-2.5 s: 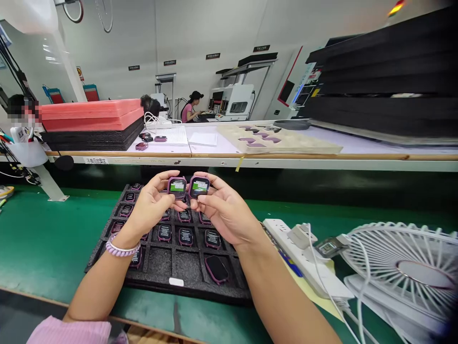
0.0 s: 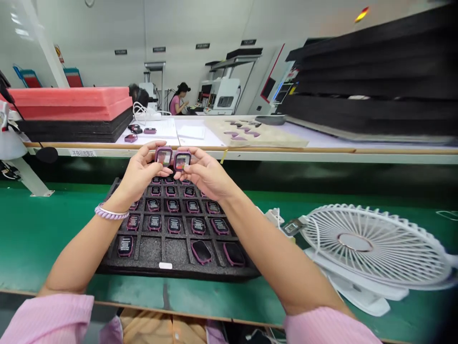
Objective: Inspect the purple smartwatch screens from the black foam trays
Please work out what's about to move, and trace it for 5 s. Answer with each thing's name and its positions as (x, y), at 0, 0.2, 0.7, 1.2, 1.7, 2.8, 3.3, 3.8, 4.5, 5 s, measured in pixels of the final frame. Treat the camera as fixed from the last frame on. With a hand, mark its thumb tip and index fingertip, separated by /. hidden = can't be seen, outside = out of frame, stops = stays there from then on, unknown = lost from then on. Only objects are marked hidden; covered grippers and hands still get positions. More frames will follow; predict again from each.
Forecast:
purple smartwatch: (164, 157) (160, 137) (150, 116) (158, 175) (162, 178) hidden hidden (130, 167) (154, 244) (151, 247)
purple smartwatch: (182, 161) (185, 133) (191, 115) (182, 176) (184, 180) hidden hidden (217, 176) (180, 243) (179, 245)
left hand: (165, 168)/(165, 144) (166, 149)/(162, 124) (164, 130)/(152, 102) (169, 182)/(160, 160) (170, 185)/(163, 164) unknown
right hand: (183, 171)/(179, 151) (187, 144)/(183, 121) (187, 128)/(188, 104) (182, 188)/(178, 166) (183, 190)/(180, 169) unknown

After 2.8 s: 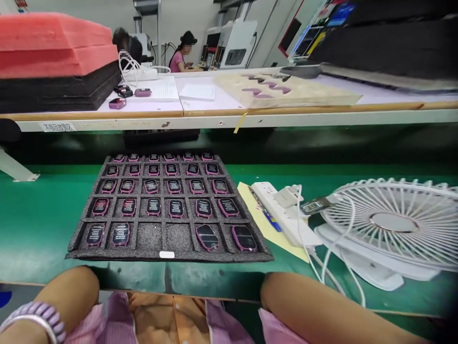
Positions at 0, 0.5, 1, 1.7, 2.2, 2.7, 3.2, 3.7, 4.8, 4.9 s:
purple smartwatch: hidden hidden (104, 140) (152, 232) (149, 235) stops
purple smartwatch: hidden hidden (241, 147) (182, 230) (181, 232) (180, 234) stops
purple smartwatch: (207, 237) (207, 237) (207, 237) (207, 237) (207, 237) (216, 244) (125, 162) (140, 162) (151, 166) (150, 166)
purple smartwatch: (244, 238) (244, 238) (244, 238) (244, 238) (244, 238) (240, 239) (178, 178) (185, 161) (179, 165) (179, 165)

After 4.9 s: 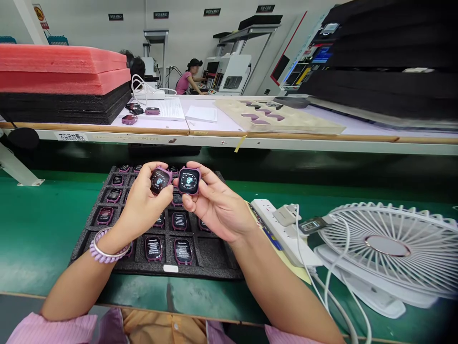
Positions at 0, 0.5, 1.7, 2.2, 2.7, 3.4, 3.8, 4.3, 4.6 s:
purple smartwatch: (160, 180) (160, 180) (163, 178) (163, 178) (164, 178) (172, 182) stops
purple smartwatch: (189, 181) (187, 187) (190, 184) (191, 184) (190, 180) (201, 179) (200, 180) stops
left hand: (169, 187)/(166, 168) (172, 186)/(166, 169) (183, 186)/(171, 171) (179, 187)/(172, 171) (184, 183)/(171, 168) (177, 183)/(174, 170) (178, 190)/(175, 172) (180, 189)/(175, 173) (181, 187)/(174, 174)
right hand: (191, 180)/(187, 166) (192, 187)/(186, 171) (193, 183)/(188, 167) (195, 183)/(190, 168) (194, 176)/(186, 166) (196, 186)/(195, 165) (195, 186)/(193, 166) (195, 191)/(192, 168) (195, 191)/(192, 168)

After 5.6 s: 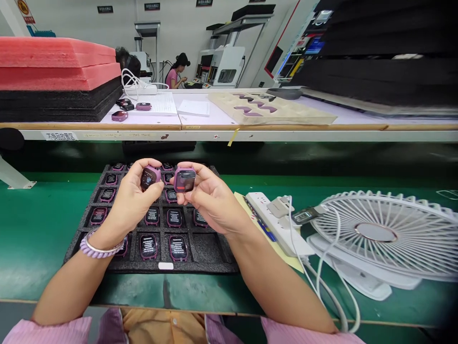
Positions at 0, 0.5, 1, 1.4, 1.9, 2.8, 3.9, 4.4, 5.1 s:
purple smartwatch: (150, 178) (149, 176) (149, 177) (148, 176) (148, 175) hidden (162, 179) (165, 180) (166, 183)
right hand: (183, 195)/(178, 167) (183, 196)/(177, 167) (183, 196)/(177, 168) (179, 195)/(177, 168) (184, 197)/(179, 168) (183, 193)/(181, 164) (191, 175)/(184, 164) (184, 192)/(183, 164) (184, 178)/(184, 167)

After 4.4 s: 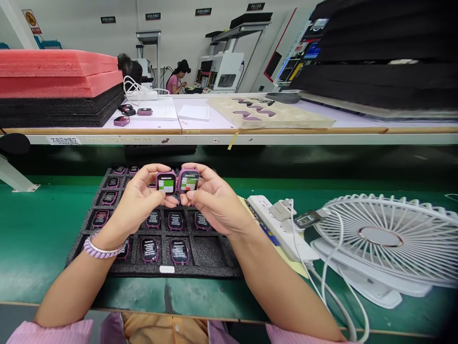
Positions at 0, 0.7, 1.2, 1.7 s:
left hand: (171, 194)/(166, 172) (169, 185)/(168, 173) stops
right hand: (185, 195)/(184, 168) (185, 182)/(184, 171) (185, 190)/(184, 171) (187, 193)/(182, 169)

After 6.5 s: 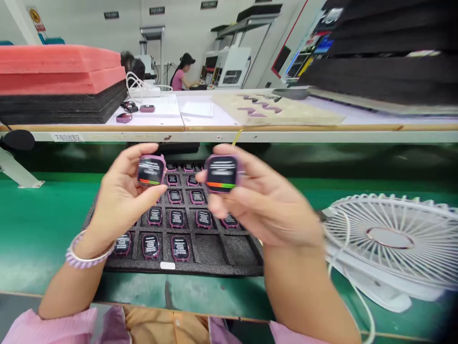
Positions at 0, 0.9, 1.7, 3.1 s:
purple smartwatch: (151, 170) (174, 180) (172, 177) (160, 81)
purple smartwatch: (222, 173) (199, 179) (196, 177) (219, 81)
left hand: (171, 185)/(153, 149) (176, 185)/(177, 162) (172, 186)/(175, 163) (175, 100)/(163, 41)
right hand: (219, 185)/(208, 157) (191, 187)/(189, 167) (192, 182)/(186, 166) (211, 98)/(207, 53)

